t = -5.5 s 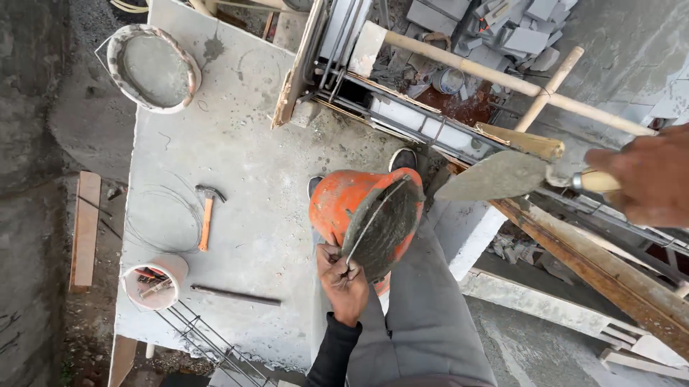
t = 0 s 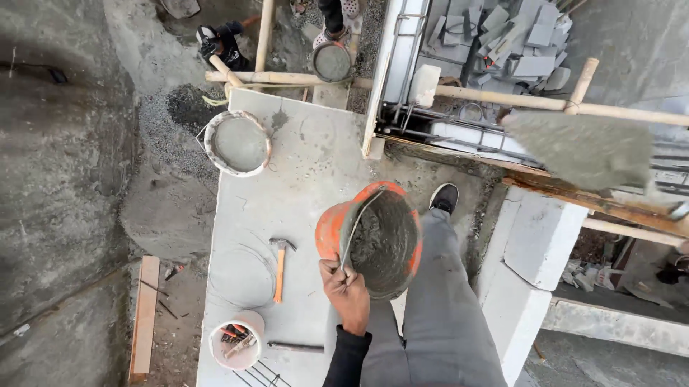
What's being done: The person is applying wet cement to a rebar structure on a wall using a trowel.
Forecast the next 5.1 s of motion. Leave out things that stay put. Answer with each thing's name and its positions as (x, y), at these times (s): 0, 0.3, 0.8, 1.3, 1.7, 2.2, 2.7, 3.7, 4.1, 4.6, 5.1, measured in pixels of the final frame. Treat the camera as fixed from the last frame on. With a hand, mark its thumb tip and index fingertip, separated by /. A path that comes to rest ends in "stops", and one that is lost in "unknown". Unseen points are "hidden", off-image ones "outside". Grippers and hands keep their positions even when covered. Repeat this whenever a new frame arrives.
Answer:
orange cement bucket: (370, 239) (348, 241) (312, 239) (328, 250) (370, 236) (369, 231) (351, 262) (323, 259) (339, 254) (366, 266) (346, 235)
wooden-handled trowel: (592, 156) (383, 233) (352, 216) (402, 244) (388, 251) (412, 242) (432, 170) (385, 251) (396, 264) (392, 287) (449, 214)
left hand: (356, 276)/(349, 287) (338, 276)/(336, 287) (300, 277)/(296, 292) (329, 316)/(328, 326) (332, 307)/(317, 319) (343, 285)/(333, 296) (335, 312)/(330, 326) (321, 294)/(318, 310) (336, 329)/(327, 340) (320, 315)/(319, 320) (327, 279)/(321, 289)
right hand: (598, 286)/(592, 265) (430, 261)/(420, 240) (400, 234)/(393, 221) (438, 261)/(425, 239) (439, 275)/(427, 259) (471, 272)/(460, 250) (469, 195)/(476, 193) (415, 261)/(395, 236) (416, 280)/(406, 252) (441, 296)/(435, 283) (488, 239)/(487, 225)

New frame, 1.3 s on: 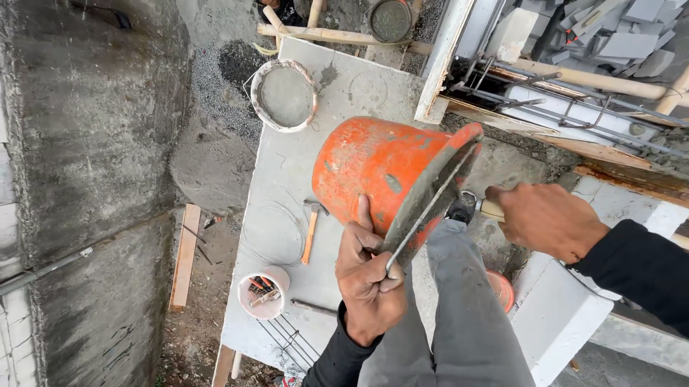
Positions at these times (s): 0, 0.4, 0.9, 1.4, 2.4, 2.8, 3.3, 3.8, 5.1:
orange cement bucket: (392, 183) (440, 179) (425, 183) (395, 214) (372, 202) (396, 196) (408, 223) (397, 184) (362, 193)
wooden-handled trowel: (465, 201) (446, 206) (471, 205) (513, 127) (443, 206) (449, 224) (433, 251) (518, 182) (390, 177)
left hand: (380, 257)/(380, 265) (381, 249)/(365, 257) (386, 235)/(374, 244) (370, 262)/(363, 274) (362, 238)/(358, 253) (378, 275)/(367, 283) (351, 263)/(349, 268) (368, 227)/(361, 235) (337, 230)/(328, 241)
right hand: (507, 226)/(495, 200) (503, 242)/(490, 223) (538, 248)/(527, 222) (554, 161)/(563, 161) (476, 223)/(459, 191) (470, 245)/(463, 214) (486, 270)/(481, 256) (563, 216)/(563, 203) (443, 214)/(420, 184)

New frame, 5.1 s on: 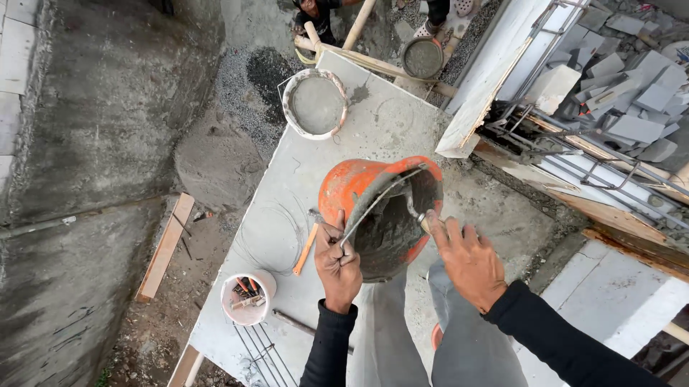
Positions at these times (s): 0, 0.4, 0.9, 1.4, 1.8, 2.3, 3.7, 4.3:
orange cement bucket: (380, 215) (358, 184) (436, 196) (461, 196) (396, 236) (414, 243) (466, 171) (335, 264)
wooden-handled trowel: (409, 204) (404, 191) (485, 229) (451, 233) (525, 214) (532, 235) (494, 242) (536, 244)
left hand: (346, 249)/(337, 258) (337, 240)/(335, 250) (391, 302)/(393, 319) (381, 266)/(365, 275) (353, 285)/(348, 298) (364, 292)/(359, 305) (365, 281)/(360, 299) (296, 292)/(296, 305)
right hand: (457, 251)/(439, 216) (451, 236)/(435, 193) (516, 256)/(542, 247) (523, 281)/(530, 267) (580, 248)/(591, 250) (581, 286)/(582, 283) (516, 276)/(518, 272) (586, 277)/(586, 301)

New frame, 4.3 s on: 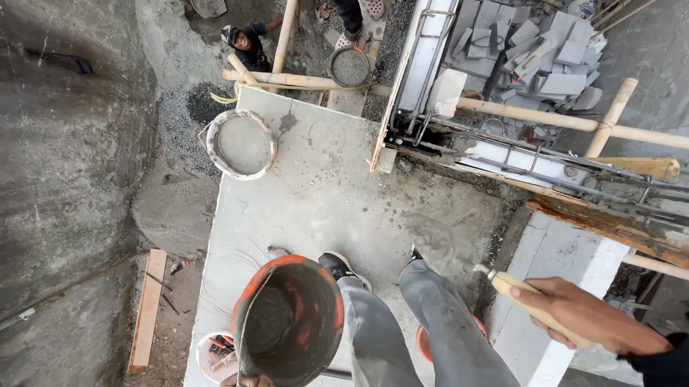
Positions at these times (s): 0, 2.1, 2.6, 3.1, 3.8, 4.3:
orange cement bucket: (287, 320) (337, 154) stops
wooden-handled trowel: (465, 260) hidden hidden hidden (490, 231) (444, 244)
white-crusted cement bucket: (241, 144) (236, 130) (259, 180) (373, 228) (418, 219) (443, 225)
left hand: (261, 354)/(265, 366) (217, 146)/(214, 154) (251, 199)/(249, 211) (354, 234)/(355, 242) (374, 224)/(368, 225) (405, 250)/(407, 232)

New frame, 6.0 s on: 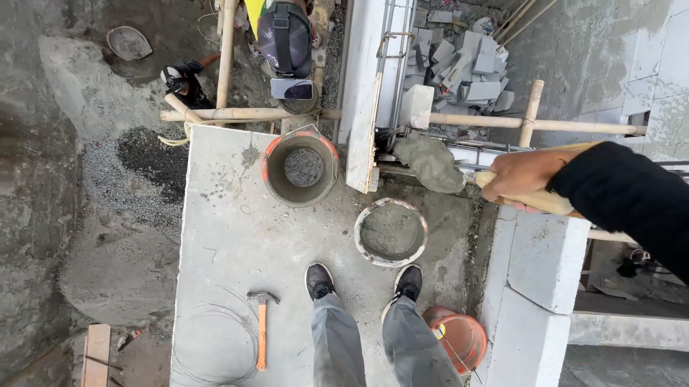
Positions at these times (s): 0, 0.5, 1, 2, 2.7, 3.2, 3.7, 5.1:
wooden-handled trowel: (450, 170) (494, 213) (434, 217) (416, 246) (477, 226) (488, 185) (446, 228) (424, 257)
white-crusted cement bucket: (391, 231) (391, 231) (391, 231) (391, 231) (391, 231) (391, 231) (391, 231) (398, 245)
right hand: (487, 199)/(508, 201) (574, 253)/(585, 245) (467, 239)/(465, 227) (449, 265)/(450, 253) (538, 265)/(548, 256) (567, 204)/(582, 196) (484, 249)/(483, 235) (466, 274)/(462, 261)

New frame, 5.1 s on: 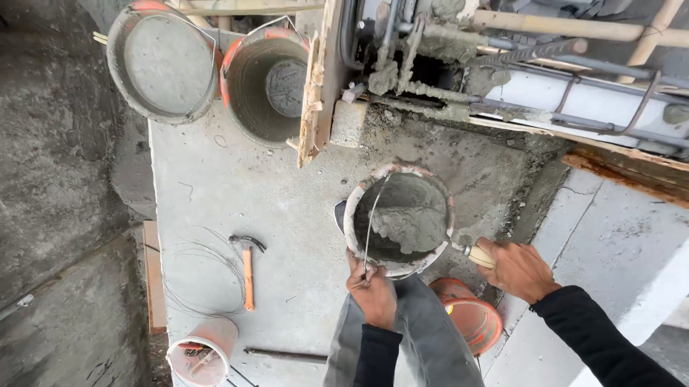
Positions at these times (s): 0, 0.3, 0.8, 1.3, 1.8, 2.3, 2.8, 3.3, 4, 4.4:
wooden-handled trowel: (433, 236) (463, 272) (468, 127) (460, 205) (465, 223) (500, 246) (464, 131) (503, 216) (475, 250) (495, 155)
white-crusted cement bucket: (399, 219) (392, 242) (388, 232) (408, 232) (431, 245) (421, 233) (402, 227) (434, 234) (417, 241) (405, 236)
left hand: (382, 265)/(376, 277) (375, 292)/(370, 305) (356, 279)/(341, 259) (390, 293)/(351, 271) (416, 328)/(402, 359) (409, 310)/(394, 346) (401, 293)/(394, 293) (432, 304)/(404, 289) (413, 327)/(397, 360) (395, 303)/(383, 309)
right hand: (483, 270)/(482, 250) (546, 336)/(539, 292) (583, 202)/(607, 169) (560, 241)/(556, 219) (542, 247)/(537, 221) (647, 314)/(625, 256) (617, 168)/(626, 128) (681, 254)/(666, 219) (600, 286)/(575, 245) (685, 212)/outside

